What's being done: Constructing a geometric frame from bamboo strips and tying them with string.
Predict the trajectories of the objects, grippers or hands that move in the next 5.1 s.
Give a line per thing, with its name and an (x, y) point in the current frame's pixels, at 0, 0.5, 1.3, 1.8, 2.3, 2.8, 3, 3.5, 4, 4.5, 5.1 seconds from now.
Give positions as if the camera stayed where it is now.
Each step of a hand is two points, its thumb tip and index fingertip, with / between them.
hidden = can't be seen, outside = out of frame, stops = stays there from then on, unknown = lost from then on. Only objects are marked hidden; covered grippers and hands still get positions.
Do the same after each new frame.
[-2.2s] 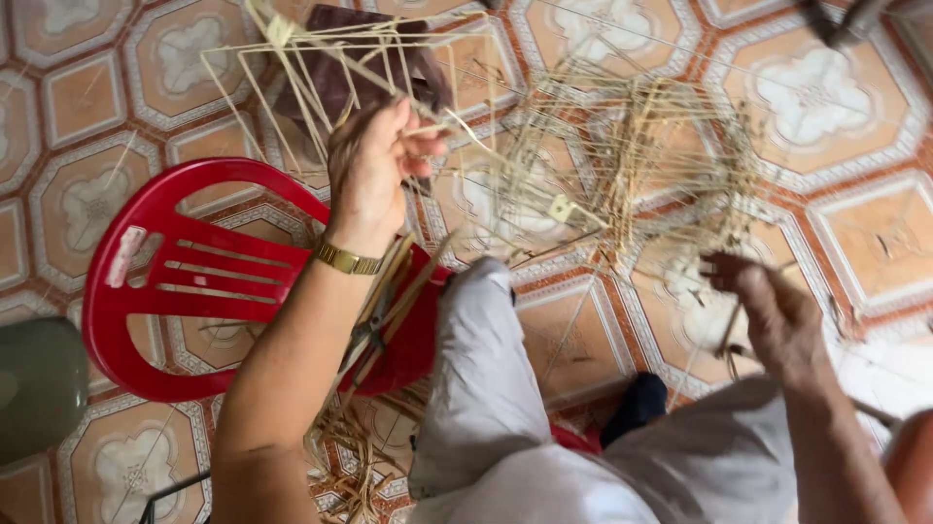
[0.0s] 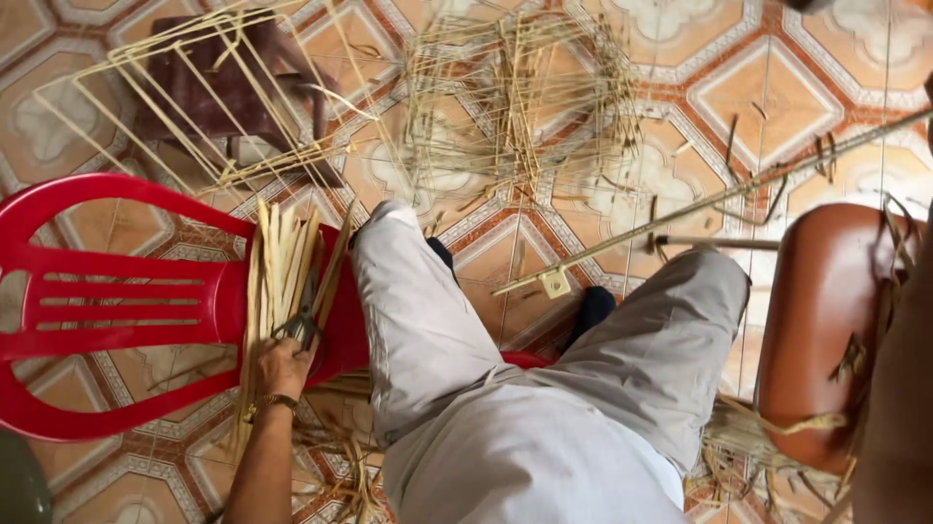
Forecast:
cream wire frame with square tabs: hidden hidden (753, 181) (724, 164) (686, 143) (642, 118) (640, 193) (520, 206) (507, 219) (510, 212) (519, 214)
dark metal scissors: (302, 320) (236, 352) (469, 284) (480, 290) (333, 279) (283, 314) (301, 316) hidden hidden hidden hidden
flat dried fiber strip: hidden hidden hidden hidden hidden hidden hidden hidden (896, 410) outside outside
left hand: (304, 354)/(299, 348) (242, 350)/(238, 350) (464, 300)/(465, 275) (461, 311)/(468, 296) (363, 269)/(347, 254) (298, 338)/(292, 329) (302, 337)/(295, 330) (502, 271)/(498, 247) (507, 271)/(508, 256) (515, 272)/(518, 263) (521, 270)/(522, 262)

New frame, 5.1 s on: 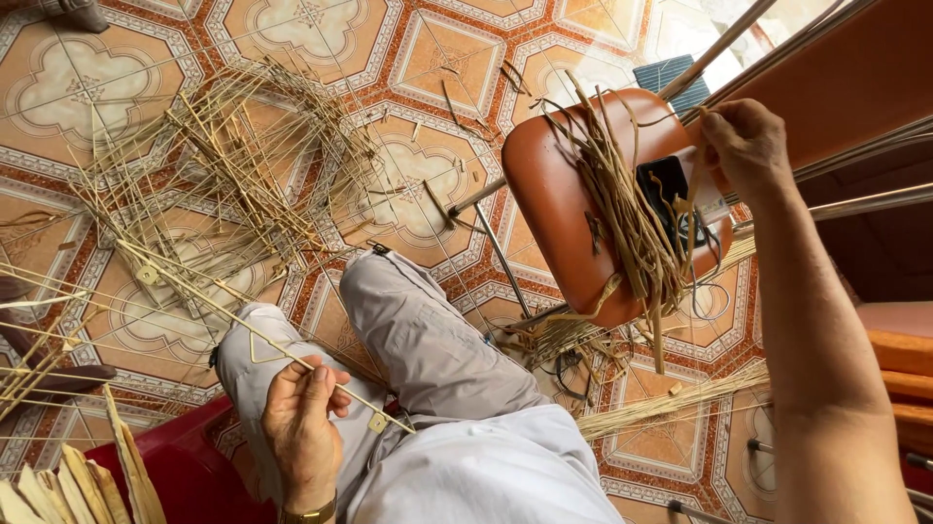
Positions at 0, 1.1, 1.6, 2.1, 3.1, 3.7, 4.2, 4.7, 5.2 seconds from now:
cream wire frame with square tabs: (265, 338) (262, 336) (257, 337) (255, 336) hidden (256, 423) stops
flat dried fiber strip: (691, 196) (664, 184) (661, 178) (641, 164) (529, 218) (277, 297) (259, 331) (204, 358) (137, 368)
left hand: (321, 370)/(319, 360) (321, 367)/(320, 359) (314, 371)/(313, 361) (312, 369)/(313, 360) (409, 353)/(411, 321) (179, 296)/(198, 300) (227, 318)/(233, 326) (78, 317)/(115, 335) outside
right hand: (707, 119)/(707, 114) (689, 241)/(688, 239) (657, 138)/(665, 122) (663, 182)/(665, 182) (553, 228)/(537, 203) (460, 324)/(463, 338) (284, 336)/(274, 312) (248, 370)/(270, 380) (313, 408)/(326, 422)

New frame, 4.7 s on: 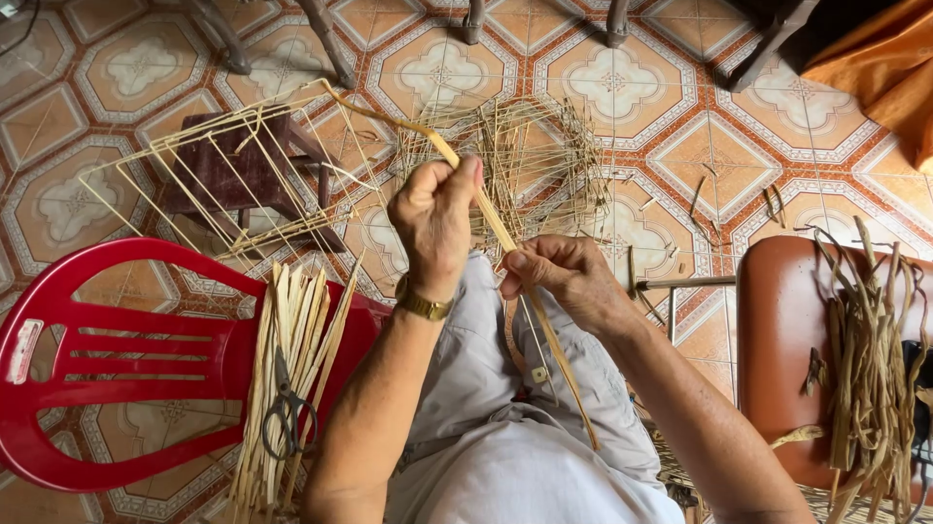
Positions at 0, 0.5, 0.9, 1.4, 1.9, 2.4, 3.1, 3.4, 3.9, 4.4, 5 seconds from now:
dark metal scissors: (286, 405) (286, 405) (286, 405) (284, 398) (282, 394) (281, 391) (286, 391) (301, 456) (343, 388) (341, 350) (368, 368)
flat dried fiber strip: (499, 233) (466, 213) (454, 227) (462, 256) (454, 287) (529, 325) (219, 280) (319, 283) (343, 296) (356, 294) (389, 208)
left hand: (471, 163)/(471, 187) (401, 95)/(409, 119) (369, 92)/(379, 109) (339, 105)/(348, 111) (310, 181)/(315, 189) (321, 407)/(311, 401) (301, 404)/(298, 403) (322, 430)/(316, 432) (368, 391)/(372, 388) (365, 344)/(369, 343) (405, 353)/(398, 335)
right hand: (514, 258)/(511, 278) (531, 314)/(522, 334) (568, 383)/(559, 395) (615, 423)/(603, 430) (609, 406)/(609, 420) (638, 346)/(630, 348) (271, 256)/(269, 264) (375, 274)/(386, 274) (418, 275)/(426, 274) (419, 280)/(428, 279) (446, 282)/(452, 295)

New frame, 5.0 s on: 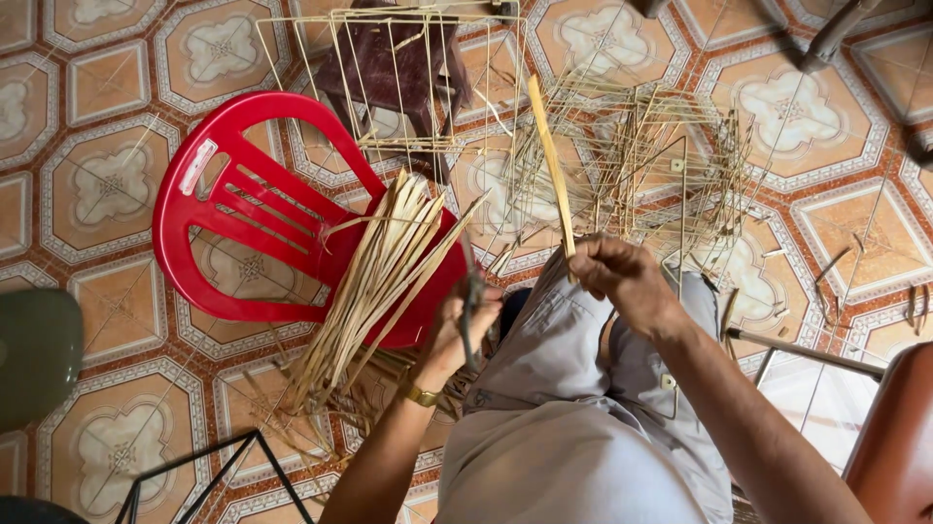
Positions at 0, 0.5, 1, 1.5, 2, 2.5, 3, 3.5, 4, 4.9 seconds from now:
dark metal scissors: (469, 309) (526, 256) (526, 261) (581, 311) (539, 300) (383, 301) (375, 310) stops
flat dried fiber strip: (554, 167) (572, 217) (650, 211) (718, 200) (724, 203) (570, 274) (570, 285) (614, 257) (645, 260) (654, 268)
left hand: (496, 309)/(494, 290) (548, 254)/(543, 237) (550, 279)/(547, 270) (577, 345)/(570, 301) (536, 320)/(529, 321) (380, 323)/(372, 308) (573, 290)/(582, 290) (601, 262)/(603, 268) (625, 261)/(627, 269) (663, 289)/(636, 299)
right hand: (578, 260)/(576, 275) (602, 313)/(596, 312) (624, 276)/(614, 278) (638, 267)/(632, 264) (636, 263)/(630, 263) (553, 364)/(549, 355) (557, 367)/(557, 360) (693, 283)/(678, 267) (694, 267)/(670, 263) (662, 268)/(655, 271)

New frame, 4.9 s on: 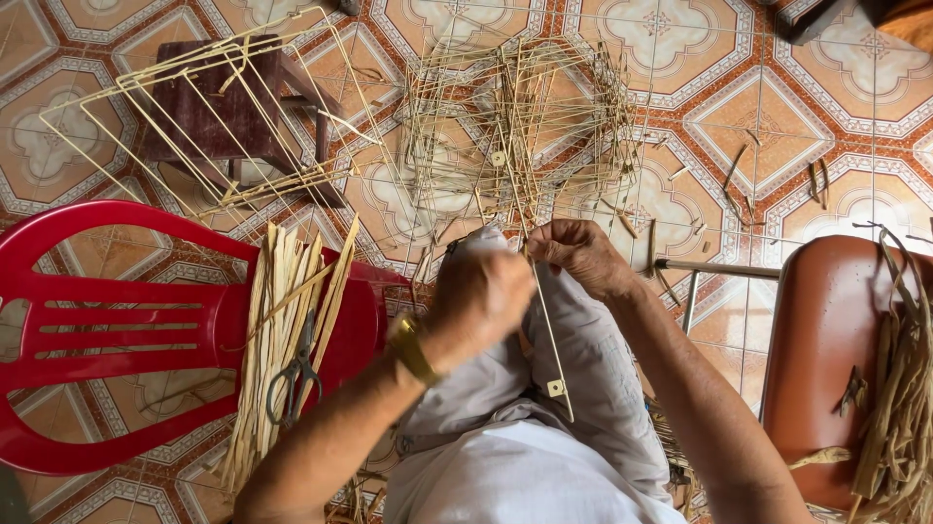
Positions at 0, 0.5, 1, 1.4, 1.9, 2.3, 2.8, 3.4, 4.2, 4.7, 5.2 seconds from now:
cream wire frame with square tabs: (532, 269) (536, 276) (549, 276) (548, 275) (549, 276) (553, 283) (551, 278) (548, 278) (543, 295) (550, 288) (584, 284)
flat dried fiber strip: (522, 255) (563, 298) (566, 299) (570, 297) (570, 300) (514, 263) (514, 246) (527, 271) (538, 283) (513, 227) (533, 197)
left hand: (529, 279)/(506, 298) (554, 317)/(562, 317) (565, 311)/(566, 318) (580, 308)/(578, 318) (577, 303)/(575, 313) (508, 253)/(510, 253) (503, 214)/(502, 213) (528, 284)/(513, 277) (530, 291)/(538, 296) (488, 207)/(492, 214) (551, 208)/(553, 222)
right hand: (535, 247)/(533, 250) (531, 245)/(529, 249) (533, 244)/(531, 251) (531, 245)/(528, 251) (534, 241)/(529, 247) (533, 246)/(530, 252) (532, 248)/(531, 254) (537, 242)/(533, 255) (541, 257)/(541, 260) (587, 235)/(571, 243) (604, 251)/(590, 253)

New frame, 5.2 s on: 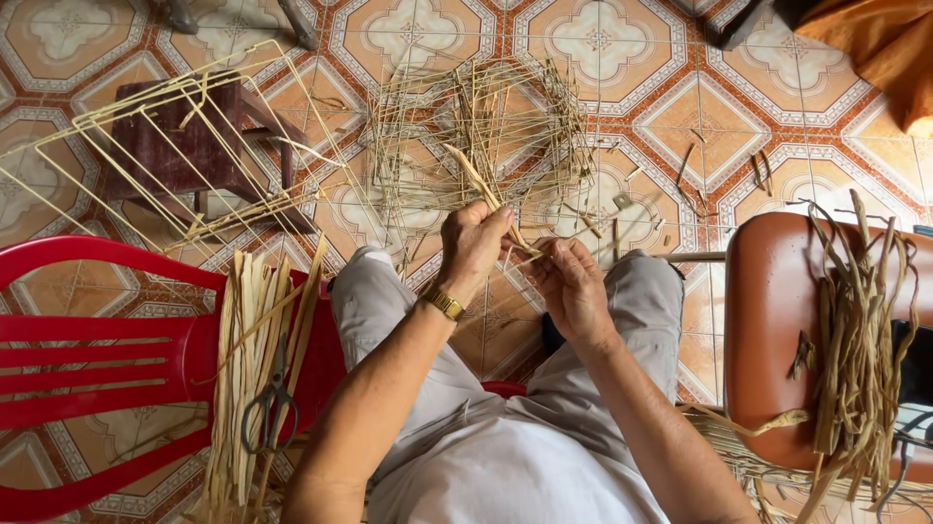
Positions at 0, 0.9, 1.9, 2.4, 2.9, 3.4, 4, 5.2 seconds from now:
flat dried fiber strip: (490, 198) (500, 187) (503, 272) (524, 243) (518, 253) (516, 263) (510, 226) (502, 283)
left hand: (508, 207)/(511, 221) (514, 207)/(514, 224) (507, 278)/(513, 236) (520, 250)/(523, 230) (509, 242)/(495, 270) (521, 268)/(509, 276) (503, 189)/(501, 205) (498, 265)/(516, 255)
right hand: (562, 245)/(549, 247) (536, 266)/(540, 255) (529, 259)/(524, 248) (529, 262)/(528, 253) (533, 266)/(529, 256) (535, 273)/(532, 264) (533, 262)/(530, 259) (524, 257)/(520, 248)

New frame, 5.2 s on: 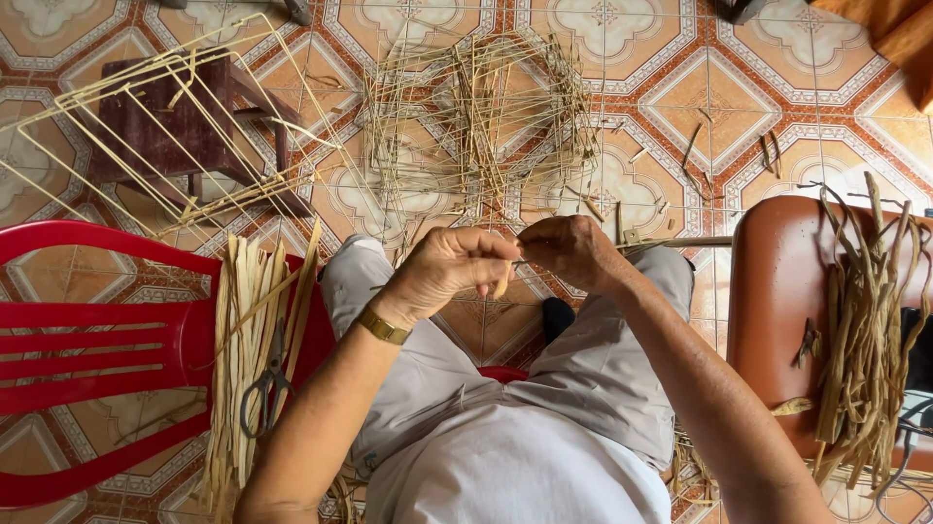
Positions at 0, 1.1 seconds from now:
flat dried fiber strip: (503, 281) (517, 242)
left hand: (498, 264)/(517, 253) (516, 253)/(508, 251)

